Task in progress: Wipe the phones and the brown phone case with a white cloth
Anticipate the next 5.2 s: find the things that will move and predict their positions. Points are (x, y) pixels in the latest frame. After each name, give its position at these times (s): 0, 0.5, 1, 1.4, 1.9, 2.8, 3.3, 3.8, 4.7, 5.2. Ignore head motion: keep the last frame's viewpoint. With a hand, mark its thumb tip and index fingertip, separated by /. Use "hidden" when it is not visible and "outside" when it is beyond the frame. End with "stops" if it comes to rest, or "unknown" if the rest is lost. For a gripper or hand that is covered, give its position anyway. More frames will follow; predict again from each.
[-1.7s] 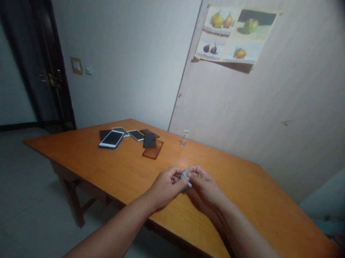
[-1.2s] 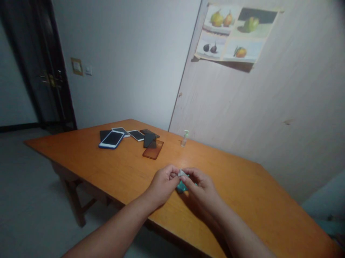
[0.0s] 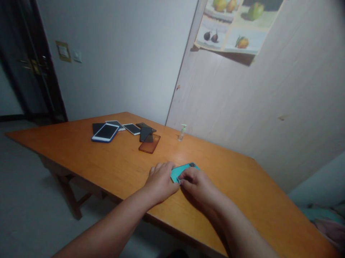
teal phone: (182, 172) (181, 173) (181, 171) (184, 169) (193, 194) (194, 199) (192, 200) (191, 200) (191, 200) (194, 200)
small white cloth: (180, 181) (185, 176) (186, 170) (194, 165) (210, 190) (215, 203) (207, 201) (192, 196) (199, 189) (208, 189)
left hand: (177, 183)/(176, 171) (175, 182)/(176, 171) (175, 180)/(175, 168) (178, 179)/(175, 168) (179, 202)/(181, 182) (182, 209)/(178, 192) stops
right hand: (187, 179)/(184, 179) (187, 175)/(187, 177) (188, 171)/(188, 171) (194, 167)/(194, 169) (210, 190)/(210, 194) (216, 206)/(213, 205) (208, 203)/(207, 205) (199, 198)/(199, 201) (204, 190)/(203, 191) (206, 189)/(203, 189)

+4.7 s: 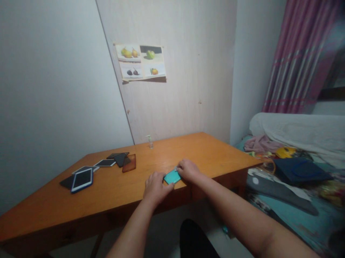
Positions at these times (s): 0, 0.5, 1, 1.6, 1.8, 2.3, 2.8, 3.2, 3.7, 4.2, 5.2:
small white cloth: (177, 168) (181, 164) (180, 167) (172, 174) (184, 165) (180, 169) (172, 172) (170, 171) (173, 173) (183, 164) (187, 169)
right hand: (180, 167)/(180, 168) (180, 165)/(180, 167) (177, 170)/(176, 167) (174, 177)/(171, 172) (181, 171)/(180, 166) (180, 174)/(177, 168) (174, 174)/(171, 170) (173, 173)/(170, 171) (178, 175)/(175, 170) (182, 169)/(179, 165) (192, 170)/(188, 168)

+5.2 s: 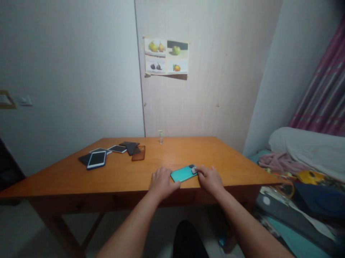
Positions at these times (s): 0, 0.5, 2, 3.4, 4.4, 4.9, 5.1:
small white cloth: (194, 170) (193, 169) (187, 167) hidden hidden hidden (188, 169)
right hand: (199, 172)/(195, 170) (195, 171)/(193, 172) (187, 171)/(185, 167) (185, 171)/(185, 165) (184, 169)/(182, 168) (188, 169)/(186, 170) (188, 170)/(188, 173)

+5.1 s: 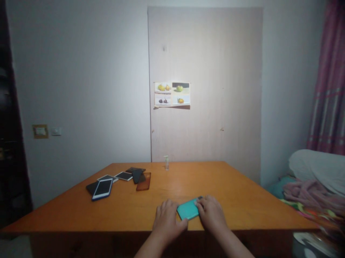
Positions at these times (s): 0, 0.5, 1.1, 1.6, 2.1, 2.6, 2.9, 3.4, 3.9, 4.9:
small white cloth: (197, 204) (189, 211) (197, 204) (198, 203) (187, 212) (197, 200) (184, 207) (190, 200) (203, 201) (197, 207)
right hand: (198, 204)/(197, 208) (195, 214)/(191, 213) (198, 214)/(194, 206) (198, 212)/(196, 202) (191, 218)/(187, 208) (197, 207)/(194, 200) (190, 209)/(186, 204) (190, 204)/(188, 198) (201, 210)/(200, 200) (203, 217)/(198, 209)

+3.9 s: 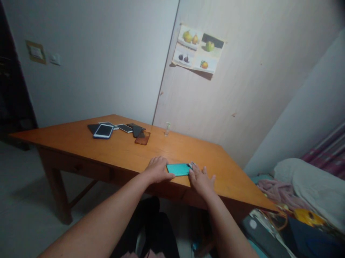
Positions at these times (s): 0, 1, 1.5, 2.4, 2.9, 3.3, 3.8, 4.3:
small white cloth: (191, 166) (185, 169) (188, 166) (176, 164) (182, 165) (168, 160) (180, 163) (184, 166)
left hand: (174, 176)/(168, 168) (174, 176)/(168, 167) (175, 175)/(170, 164) (176, 167)/(179, 166) (189, 179)/(187, 169) (181, 176)/(173, 163) (194, 179)/(185, 167) (198, 182)/(189, 169)
right hand: (188, 172)/(188, 165) (188, 177)/(185, 171) (191, 167)/(188, 167) (186, 175)/(189, 165) (183, 177)/(186, 167) (182, 176)/(186, 169) (185, 176)/(187, 169) (186, 176)/(187, 169)

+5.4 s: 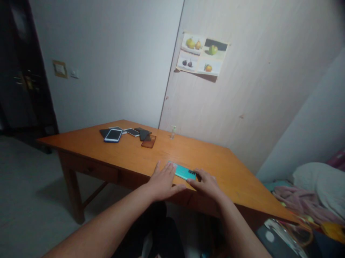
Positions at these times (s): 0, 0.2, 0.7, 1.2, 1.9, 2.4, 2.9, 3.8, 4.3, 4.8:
teal phone: (182, 172) (180, 170) (183, 171) (182, 170) (183, 170) (184, 172) (180, 170) (184, 171) (180, 169) (178, 163)
small white cloth: (171, 166) (186, 172) (179, 168) (172, 161) hidden hidden (186, 169) (185, 167) stops
left hand: (186, 187)/(179, 168) (200, 194)/(193, 176) (193, 187)/(185, 170) (188, 175)/(179, 165) (187, 171)/(178, 164) (188, 170)/(181, 167) (198, 184)/(191, 171) (192, 178)/(184, 167) (181, 170)/(178, 158) (173, 167)/(173, 160)
right hand: (189, 180)/(192, 173) (190, 181)/(193, 173) (190, 181)/(193, 173) (189, 180)/(193, 173) (190, 181)/(192, 173) (189, 180)/(193, 173) (190, 181)/(193, 173) (190, 180)/(193, 173) (190, 180)/(193, 171) (191, 167)/(194, 168)

